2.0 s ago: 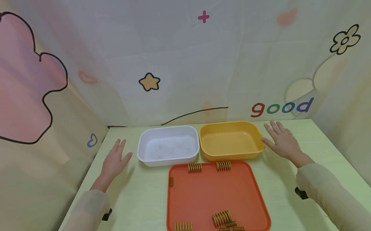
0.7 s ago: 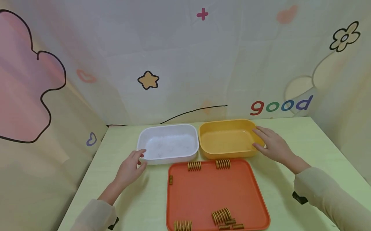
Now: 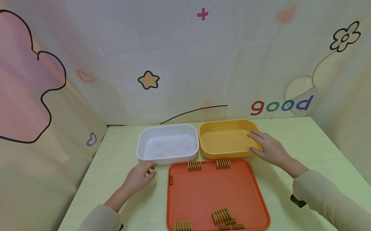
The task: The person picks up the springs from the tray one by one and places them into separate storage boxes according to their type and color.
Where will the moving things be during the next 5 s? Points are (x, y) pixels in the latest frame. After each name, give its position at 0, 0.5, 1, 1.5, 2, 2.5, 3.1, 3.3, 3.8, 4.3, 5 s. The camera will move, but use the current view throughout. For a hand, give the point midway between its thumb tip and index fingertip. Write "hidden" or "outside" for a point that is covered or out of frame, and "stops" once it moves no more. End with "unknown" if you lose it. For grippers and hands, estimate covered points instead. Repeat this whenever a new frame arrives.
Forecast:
left hand: (160, 166) (163, 168) (167, 171) (170, 174) (172, 177) stops
right hand: (246, 140) (244, 142) (239, 145) (236, 148) (231, 153) (228, 159) (226, 161) (226, 162) stops

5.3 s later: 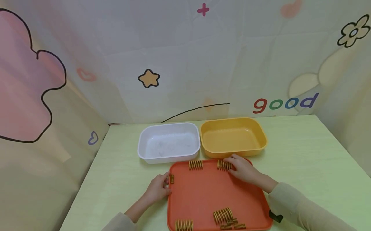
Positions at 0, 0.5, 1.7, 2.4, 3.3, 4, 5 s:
large gold coil spring: (224, 166) (223, 166) (222, 163) (221, 159) (220, 154) (220, 151) (219, 146)
right hand: (225, 162) (225, 162) (223, 160) (223, 157) (222, 153) (221, 150) (221, 145)

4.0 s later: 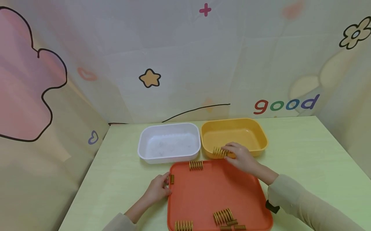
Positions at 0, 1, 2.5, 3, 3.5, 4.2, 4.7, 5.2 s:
large gold coil spring: (220, 151) (219, 147) (219, 142) (218, 139) (219, 138) stops
right hand: (222, 151) (221, 145) (220, 141) (219, 138) (220, 137) stops

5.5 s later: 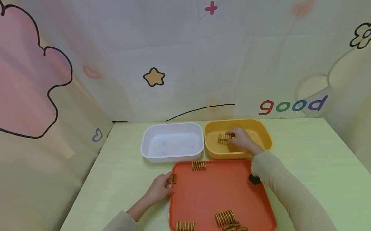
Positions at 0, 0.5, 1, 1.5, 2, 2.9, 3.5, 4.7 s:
large gold coil spring: (224, 138) (225, 139) (226, 139) (226, 138) (228, 137) (229, 132) stops
right hand: (226, 136) (227, 136) (227, 137) (228, 136) (229, 135) (228, 136) (227, 138) (223, 143)

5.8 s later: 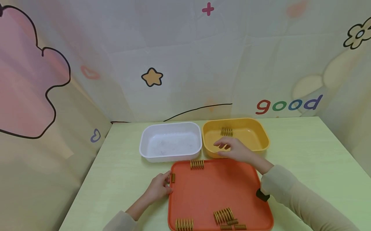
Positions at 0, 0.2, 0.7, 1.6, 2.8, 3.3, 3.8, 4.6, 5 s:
right hand: (215, 147) (214, 148) (211, 151) (206, 157) (201, 163) (200, 163) stops

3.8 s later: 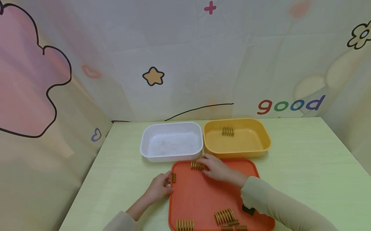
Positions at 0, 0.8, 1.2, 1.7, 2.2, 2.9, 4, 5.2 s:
large gold coil spring: (198, 165) (197, 166) (197, 166) (197, 167) (197, 165) (199, 163) (204, 154) (212, 146)
right hand: (201, 163) (199, 161) (199, 163) (199, 163) (200, 162) (201, 160) (207, 152) (213, 145)

